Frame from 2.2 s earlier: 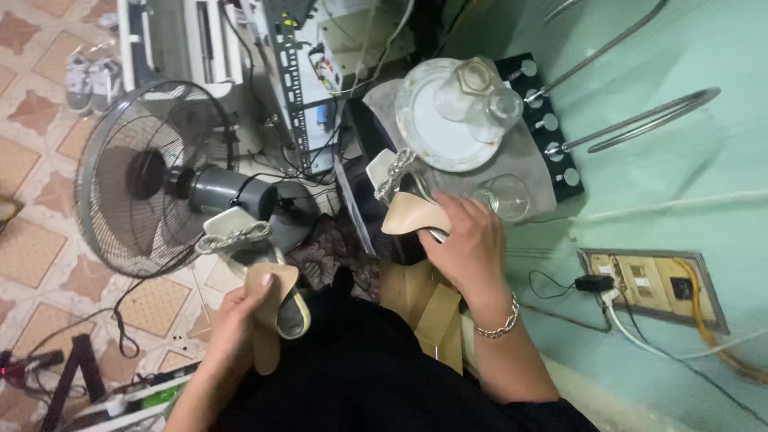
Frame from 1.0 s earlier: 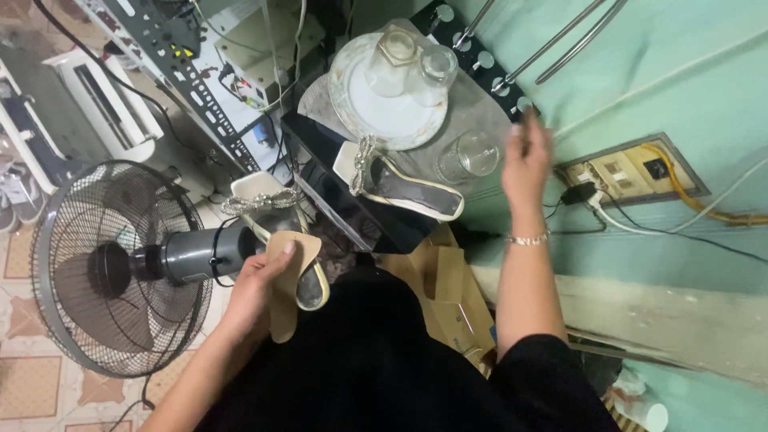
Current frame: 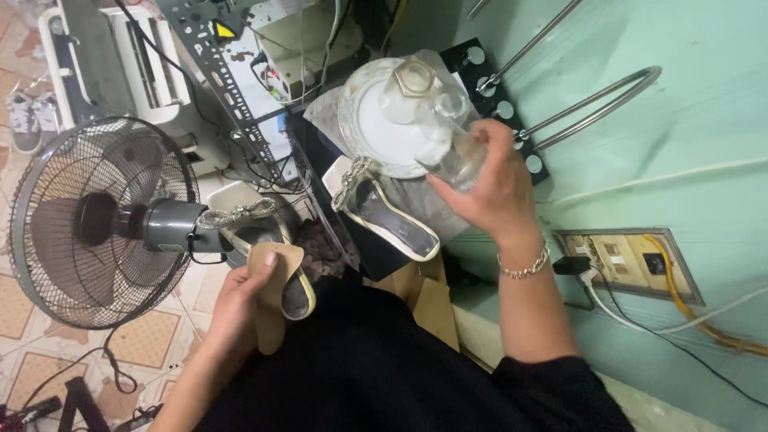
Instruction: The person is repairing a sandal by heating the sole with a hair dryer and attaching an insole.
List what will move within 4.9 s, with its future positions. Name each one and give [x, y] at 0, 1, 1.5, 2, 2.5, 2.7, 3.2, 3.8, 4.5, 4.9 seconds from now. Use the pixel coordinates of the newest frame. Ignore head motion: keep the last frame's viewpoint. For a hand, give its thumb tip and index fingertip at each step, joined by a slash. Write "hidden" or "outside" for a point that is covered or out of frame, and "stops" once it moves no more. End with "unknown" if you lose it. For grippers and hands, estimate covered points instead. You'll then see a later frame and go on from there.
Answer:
white heeled sandal with rhinestone bow: [258, 238] [326, 248] [467, 310] [490, 286] [541, 317] [545, 330] [545, 251] [520, 238] [519, 226] [491, 209]
tan insole: [271, 292] [319, 298] [380, 367] [352, 314] [344, 276] [347, 266] [343, 266] [351, 252] [362, 245] [365, 236]
clear drinking glass: [457, 158] [491, 156] stops
left hand: [273, 258]/[295, 271] [331, 271]/[351, 285] [418, 337]/[409, 365] [367, 282]/[418, 265] [346, 240]/[377, 233] [354, 242]/[379, 226] [350, 246]/[363, 238] [357, 237]/[369, 216] [373, 226]/[372, 195] [376, 221]/[374, 195]
right hand: [432, 177]/[475, 118] [458, 198]/[485, 161] [470, 281]/[460, 253] [485, 265]/[482, 258] [545, 281]/[546, 261] [540, 292]/[537, 268] [562, 230]/[558, 220] [555, 226]/[566, 218] [549, 235]/[559, 226] [562, 250]/[570, 234]

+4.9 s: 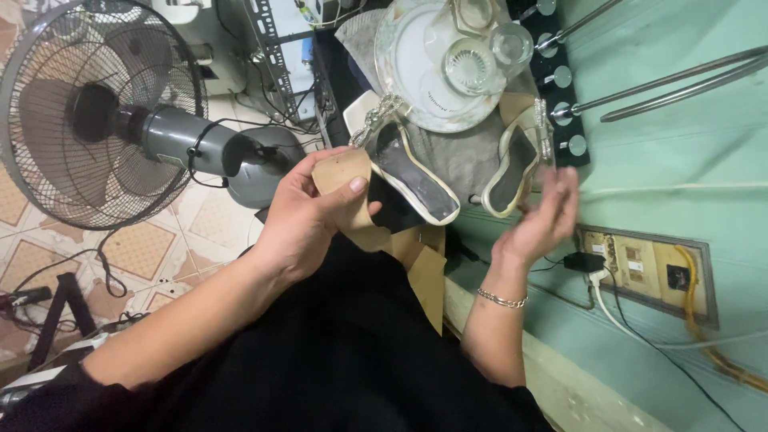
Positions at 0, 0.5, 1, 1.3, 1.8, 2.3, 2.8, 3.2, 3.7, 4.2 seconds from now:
white heeled sandal with rhinestone bow: [402, 162] [402, 162] [377, 162] [376, 170] [365, 176] [349, 178] [327, 224] [321, 218] [300, 221] [301, 207]
tan insole: [350, 198] [399, 229] [465, 220] [448, 215] [417, 194] [409, 204] [371, 241] [353, 234] [345, 228] [359, 225]
left hand: [359, 181]/[354, 151] [390, 227]/[394, 189] [327, 117]/[321, 123] [339, 135]/[325, 130] [337, 138]/[334, 122] [320, 140]/[324, 126] [300, 177]/[304, 172] [299, 178]/[302, 167] [289, 184]/[303, 153] [292, 171]/[342, 150]
right hand: [560, 185]/[568, 166] [410, 243]/[415, 237] [475, 228]/[499, 212] [455, 230]/[453, 214] [410, 216]/[422, 192] [397, 224]/[410, 204] [380, 262]/[378, 245] [363, 259]/[359, 242] [357, 248]/[355, 229] [355, 237]/[361, 223]

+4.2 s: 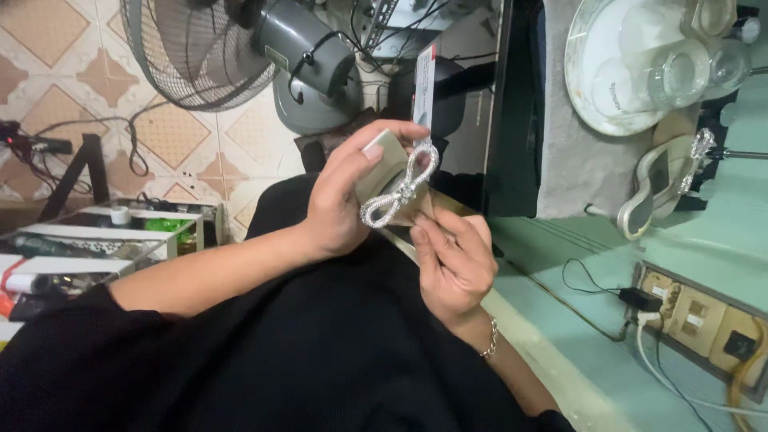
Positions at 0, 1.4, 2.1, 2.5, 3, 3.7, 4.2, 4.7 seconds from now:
white heeled sandal with rhinestone bow: [398, 192] [400, 181] [401, 179] [413, 184] [411, 182] [405, 182] [409, 184] [415, 186]
tan insole: [418, 212] [546, 275] [514, 291] [437, 227] [454, 238] [457, 238] [434, 215] [432, 223]
left hand: [372, 150]/[420, 135] [346, 105]/[405, 91] [347, 96]/[408, 73] [380, 136]/[439, 111] [377, 132]/[432, 113] [378, 129]/[431, 109] [386, 139]/[438, 122] [389, 148]/[443, 125]
right hand: [412, 224]/[421, 211] [598, 278]/[587, 267] [534, 256]/[534, 257] [457, 222]/[469, 204] [479, 229]/[487, 204] [434, 254]/[468, 218] [426, 230]/[435, 219] [420, 230]/[430, 221]

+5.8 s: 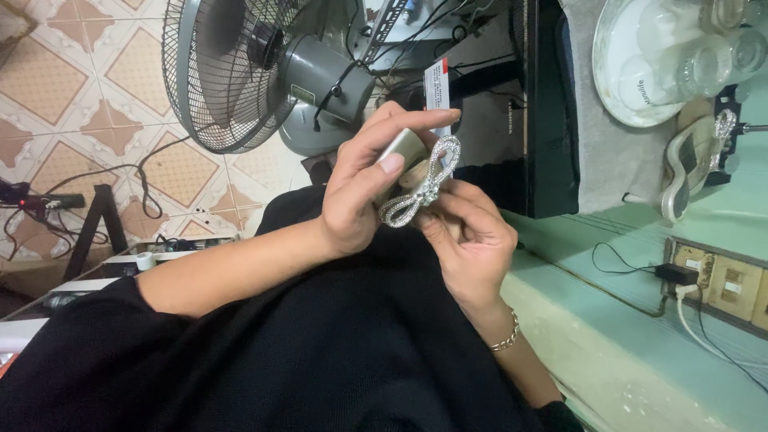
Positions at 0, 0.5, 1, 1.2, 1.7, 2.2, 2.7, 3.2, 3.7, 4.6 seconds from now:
white heeled sandal with rhinestone bow: [418, 180] [415, 181] [422, 190] [423, 189] [427, 194] [432, 197] [432, 201] [431, 202] [423, 200] [419, 202]
tan insole: [437, 209] [420, 195] [421, 191] [419, 189] [442, 218] [445, 242] [438, 249] [436, 248] [433, 246] [433, 236]
left hand: [390, 164]/[442, 124] [388, 160]/[443, 124] [400, 169]/[453, 127] [400, 166]/[451, 121] [412, 180]/[463, 136] [416, 184]/[466, 141] [417, 187]/[470, 144] [417, 189]/[471, 152] [404, 176]/[460, 141] [404, 178]/[457, 142]
right hand: [423, 215]/[431, 193] [426, 212]/[427, 194] [422, 217]/[426, 207] [428, 213]/[431, 203] [427, 212]/[450, 184] [442, 209]/[431, 191] [441, 217]/[431, 193] [437, 217]/[433, 200] [427, 215]/[423, 189] [417, 211]/[417, 189]

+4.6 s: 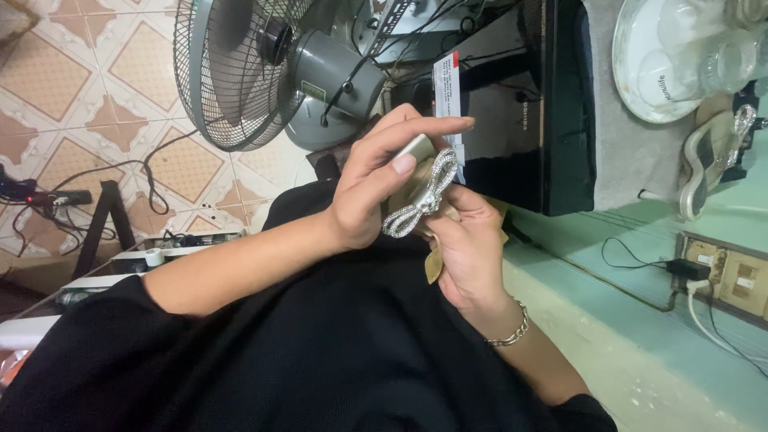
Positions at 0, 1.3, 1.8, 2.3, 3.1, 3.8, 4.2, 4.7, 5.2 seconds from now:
white heeled sandal with rhinestone bow: [420, 190] [406, 182] [398, 177] [397, 175] [364, 166] [368, 169] [370, 171] [369, 170] [370, 188]
tan insole: [437, 228] [435, 208] [419, 202] [411, 215] [389, 196] [394, 197] [396, 197] [393, 193] [382, 224]
left hand: [404, 165]/[455, 129] [393, 184]/[431, 144] [382, 178]/[421, 130] [385, 178]/[418, 129] [343, 130]/[354, 73] [356, 132]/[347, 90] [362, 134]/[343, 95] [354, 134]/[341, 93] [370, 147]/[384, 109]
right hand: [420, 204]/[419, 182] [413, 211]/[414, 189] [400, 207]/[409, 183] [415, 193]/[422, 189] [419, 209]/[429, 191] [425, 209]/[431, 196] [427, 204]/[436, 190] [424, 204]/[444, 178] [390, 189]/[374, 159]

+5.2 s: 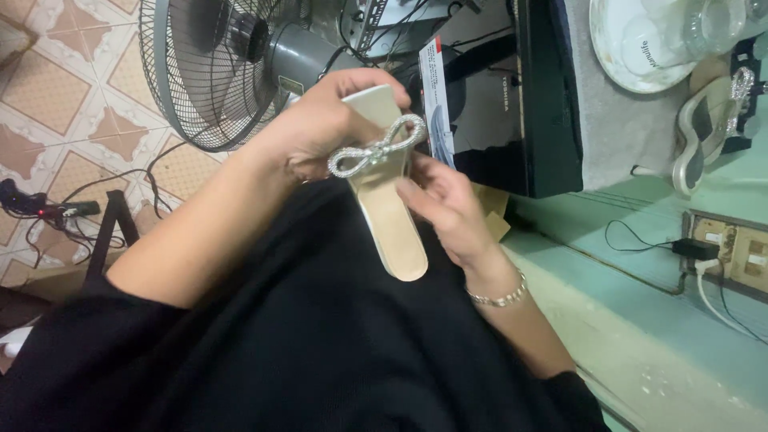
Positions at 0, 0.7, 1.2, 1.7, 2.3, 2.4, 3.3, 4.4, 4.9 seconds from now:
white heeled sandal with rhinestone bow: [384, 182] [397, 182] [403, 185] [419, 173] [461, 127] [467, 127] [500, 125] [494, 123] [472, 127]
tan insole: [394, 218] [402, 220] [406, 220] [419, 210] [435, 159] [441, 156] [461, 145] [458, 143] [447, 155]
left hand: [386, 141]/[401, 103] [379, 117]/[411, 77] [403, 176]/[392, 86] [407, 189]/[383, 105] [422, 211]/[396, 185] [426, 209]/[395, 177] [407, 174]/[402, 175] [401, 167]/[397, 168] [424, 181]/[423, 155]
right hand: [403, 184]/[389, 154] [398, 168]/[381, 170] [413, 164]/[396, 164] [435, 151]/[415, 152] [472, 117]/[451, 94] [482, 116]/[464, 89] [520, 123]/[509, 85] [515, 119]/[503, 85] [488, 123]/[474, 95]

